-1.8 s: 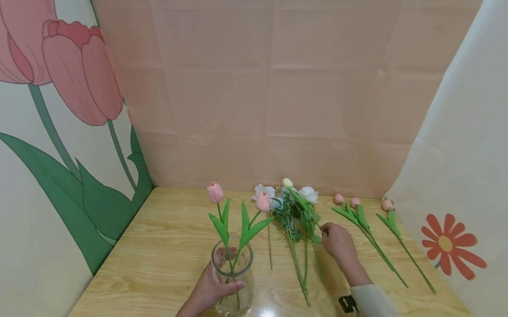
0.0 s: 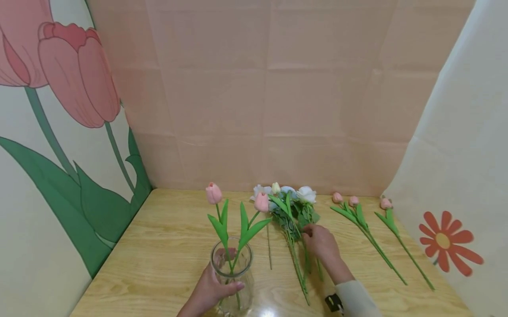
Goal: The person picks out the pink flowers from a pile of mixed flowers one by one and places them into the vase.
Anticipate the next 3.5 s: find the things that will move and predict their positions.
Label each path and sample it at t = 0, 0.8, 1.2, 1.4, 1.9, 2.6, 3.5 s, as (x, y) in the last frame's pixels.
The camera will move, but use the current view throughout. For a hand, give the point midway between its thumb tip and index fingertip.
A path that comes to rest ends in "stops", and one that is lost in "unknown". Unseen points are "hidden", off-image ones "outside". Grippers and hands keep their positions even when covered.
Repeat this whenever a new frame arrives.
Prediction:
right hand: (318, 233) (346, 233) (360, 233) (366, 235) (378, 237) (399, 241) (416, 252)

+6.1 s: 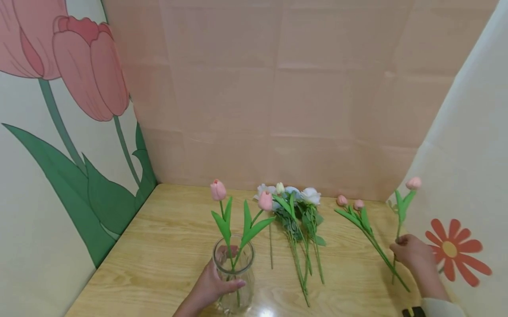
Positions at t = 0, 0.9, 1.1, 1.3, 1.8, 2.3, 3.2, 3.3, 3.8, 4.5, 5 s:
pink tulip: (400, 224) (385, 223) (384, 225) (381, 226) (373, 225) (361, 221) (334, 218) (332, 218) (323, 208) (300, 200) (286, 205)
right hand: (408, 245) (389, 243) (386, 244) (381, 245) (369, 244) (353, 242) (321, 245) (318, 243) (305, 233) (283, 227) (275, 234)

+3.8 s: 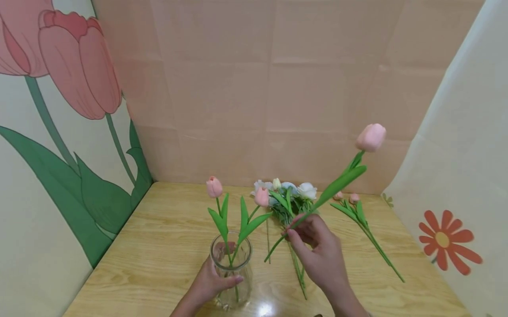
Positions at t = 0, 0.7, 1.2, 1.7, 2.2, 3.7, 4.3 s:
pink tulip: (319, 203) (296, 195) (283, 201) (266, 209) (252, 215) (233, 240) (233, 240)
right hand: (302, 228) (280, 223) (272, 230) (263, 236) (257, 241) (272, 237) (291, 231)

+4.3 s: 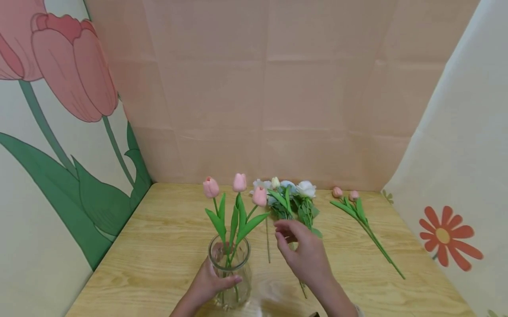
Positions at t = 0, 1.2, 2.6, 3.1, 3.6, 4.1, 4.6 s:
right hand: (289, 230) (318, 230) (347, 230) (355, 231) (366, 231) (376, 232) (385, 234)

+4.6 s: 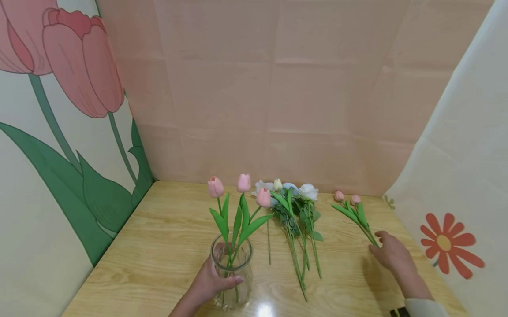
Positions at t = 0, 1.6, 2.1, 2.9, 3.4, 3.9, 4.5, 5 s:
pink tulip: (367, 227) hidden hidden (374, 215) (374, 211) (370, 212) (365, 213) (359, 214)

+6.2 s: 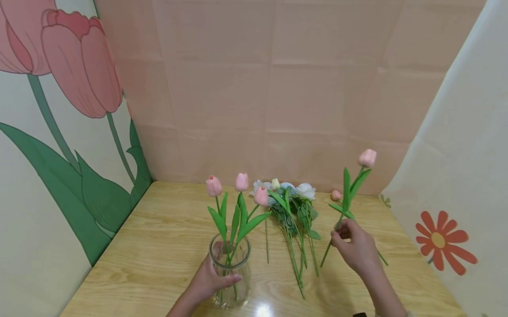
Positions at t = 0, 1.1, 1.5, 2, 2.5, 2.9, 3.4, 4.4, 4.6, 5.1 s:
pink tulip: (344, 211) (330, 215) (323, 214) (317, 212) (311, 209) (307, 205) (305, 200) (293, 194) (288, 197) (279, 201)
right hand: (346, 231) (333, 236) (325, 236) (317, 235) (308, 233) (304, 231) (299, 225) (284, 220) (282, 221) (275, 225)

